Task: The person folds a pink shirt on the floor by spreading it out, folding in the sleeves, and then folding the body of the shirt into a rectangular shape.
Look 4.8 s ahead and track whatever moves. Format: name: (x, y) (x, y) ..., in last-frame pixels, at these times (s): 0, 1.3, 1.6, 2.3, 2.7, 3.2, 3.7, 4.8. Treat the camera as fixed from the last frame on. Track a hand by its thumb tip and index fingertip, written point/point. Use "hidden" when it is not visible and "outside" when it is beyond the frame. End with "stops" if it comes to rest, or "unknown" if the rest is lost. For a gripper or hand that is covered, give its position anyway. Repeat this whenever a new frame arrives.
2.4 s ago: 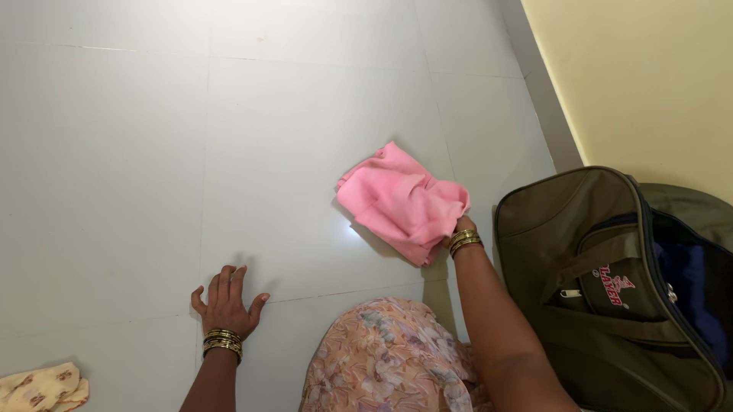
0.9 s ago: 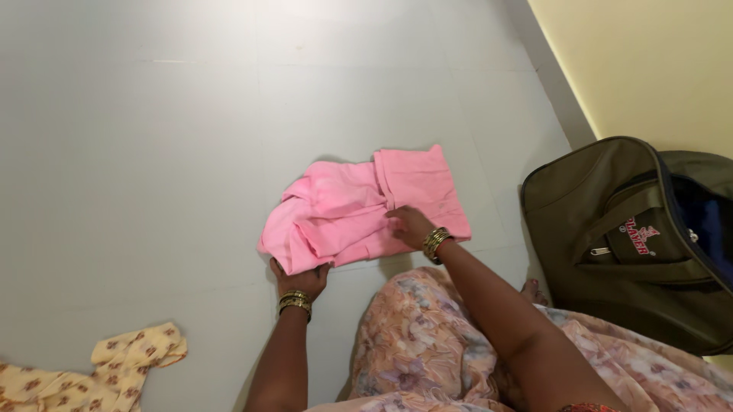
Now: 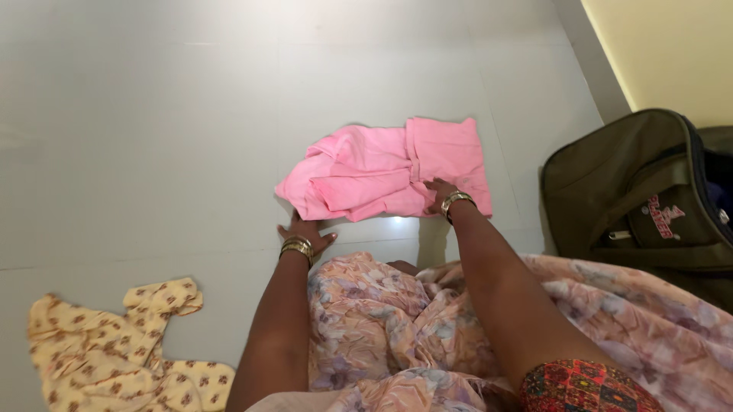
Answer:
pink shirt: (387, 172) (385, 172) (377, 175) (370, 197) (375, 179) (372, 180) (372, 179) (393, 198)
left hand: (336, 237)/(318, 212) (401, 281)/(388, 276) (387, 261)/(378, 260) (339, 228)/(314, 198) (337, 228)/(310, 199) (331, 228)/(315, 213) (332, 230)/(314, 208) (334, 266)/(315, 268)
right hand: (428, 212)/(426, 180) (422, 213)/(414, 180) (418, 214)/(410, 185) (478, 138)/(477, 134) (440, 175)/(440, 159) (470, 230)/(466, 218) (446, 170)/(431, 157) (485, 235)/(478, 228)

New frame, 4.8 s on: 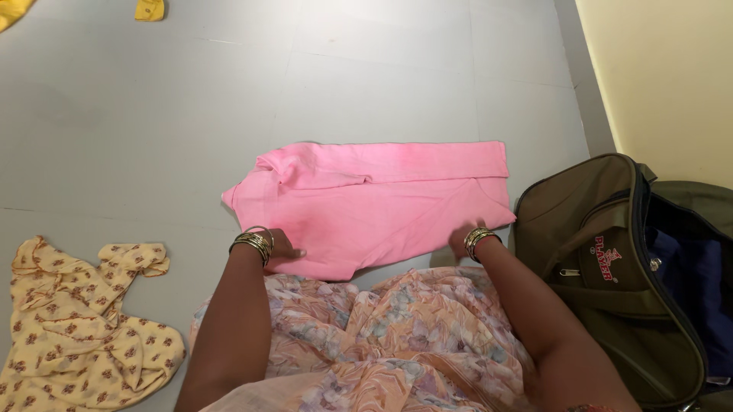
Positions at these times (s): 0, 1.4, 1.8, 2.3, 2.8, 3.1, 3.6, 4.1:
pink shirt: (372, 204) (367, 172) (376, 173) (373, 177) (370, 186) (368, 183) (363, 182) (375, 192)
left hand: (302, 258)/(285, 258) (281, 213)/(261, 216) (305, 253)/(294, 250) (283, 256)/(269, 223) (279, 235)/(289, 230) (263, 217)/(245, 226) (267, 235)/(255, 239) (280, 245)/(264, 243)
right hand: (460, 255)/(456, 248) (477, 245)/(488, 228) (446, 253)/(444, 220) (458, 248)/(459, 230) (464, 234)/(464, 228) (465, 222)/(475, 210) (481, 230)/(480, 224) (486, 233)/(482, 223)

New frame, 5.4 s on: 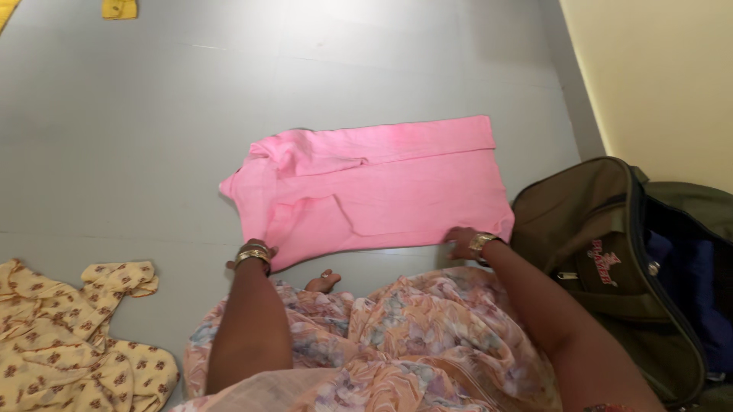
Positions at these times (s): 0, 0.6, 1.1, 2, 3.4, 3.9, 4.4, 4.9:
pink shirt: (372, 189) (363, 197) (361, 204) (363, 205) (364, 198) (362, 196) (368, 192) (376, 183)
left hand: (277, 247)/(260, 247) (264, 245)/(246, 245) (287, 166)/(272, 176) (266, 164)/(271, 168) (287, 174)/(274, 162) (289, 175)/(271, 158) (288, 174)/(269, 160) (269, 270)/(265, 252)
right hand: (449, 260)/(443, 244) (462, 256)/(460, 243) (422, 177)/(422, 176) (427, 157)/(431, 154) (425, 211)/(431, 188) (453, 139)/(480, 123) (401, 200)/(410, 178) (415, 219)/(417, 192)

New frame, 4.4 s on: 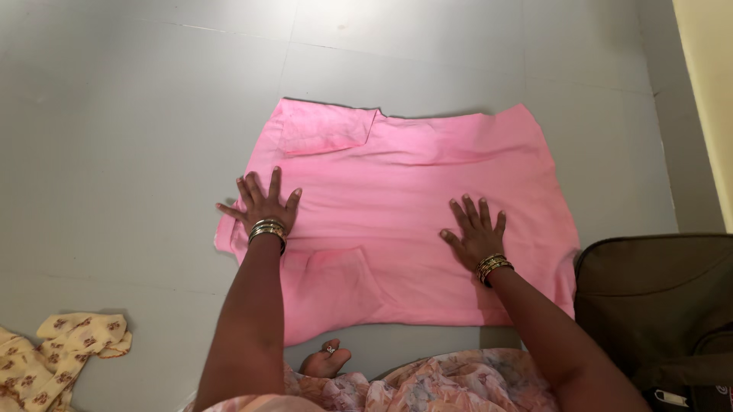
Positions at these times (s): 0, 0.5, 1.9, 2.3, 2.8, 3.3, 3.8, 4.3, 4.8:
pink shirt: (399, 220) (411, 214) (414, 210) (409, 208) (391, 204) (389, 207) (389, 207) stops
left hand: (299, 192)/(275, 170) (270, 324)/(266, 298) (278, 305)/(267, 303) (278, 313)/(262, 312) (252, 302)/(236, 299) (239, 310)/(224, 306) (237, 311)/(220, 311) (232, 327)/(238, 305) (234, 316)/(237, 313)
right hand: (440, 234)/(453, 203) (454, 255)/(460, 221) (384, 206)/(387, 196) (336, 273)/(341, 238) (510, 261)/(511, 250) (508, 309)/(508, 281) (542, 289)/(545, 275) (527, 300)/(524, 293) (533, 306)/(530, 299)

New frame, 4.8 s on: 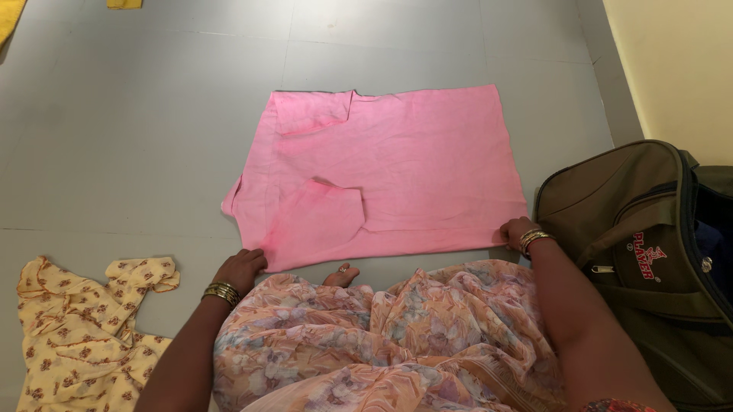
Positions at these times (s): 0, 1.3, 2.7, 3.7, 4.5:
pink shirt: (378, 176) (371, 164) (380, 196) (380, 189) (372, 209)
left hand: (259, 271)/(262, 268) (273, 196)/(275, 187) (299, 188)/(297, 189) (267, 139)/(261, 125) (250, 208)/(251, 207)
right hand: (512, 246)/(508, 240) (486, 157)/(495, 149) (410, 209)/(411, 190) (472, 113)/(459, 100) (498, 173)/(494, 171)

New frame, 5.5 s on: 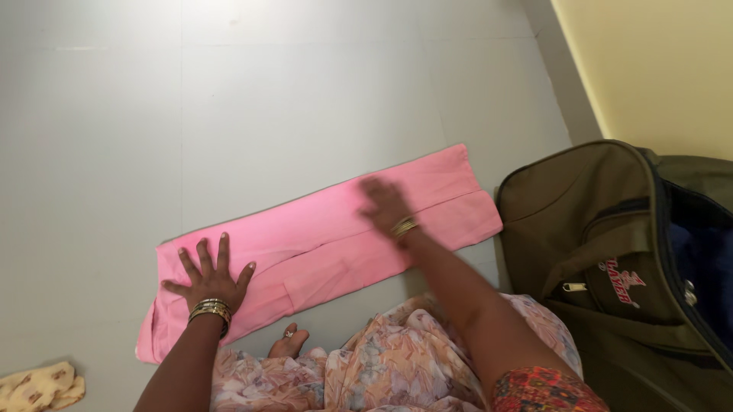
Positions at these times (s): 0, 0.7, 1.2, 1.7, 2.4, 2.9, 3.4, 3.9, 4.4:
pink shirt: (329, 246) (351, 224) (350, 227) (339, 229) (334, 230) (328, 236) (326, 235) (332, 234) (321, 234)
left hand: (253, 266)/(224, 236) (262, 234)/(203, 209) (166, 262)/(164, 264) (224, 262)/(227, 270) (210, 247)/(205, 250) (199, 243)/(196, 252) (187, 231)/(189, 232) (210, 263)/(211, 261) (232, 244)/(209, 225)
right hand: (357, 211)/(359, 182) (425, 183)/(443, 159) (411, 167)/(411, 155) (236, 240)/(236, 240) (324, 239)/(316, 230) (377, 201)/(371, 197) (383, 206)/(382, 200) (398, 233)/(398, 231) (393, 237)/(392, 232)

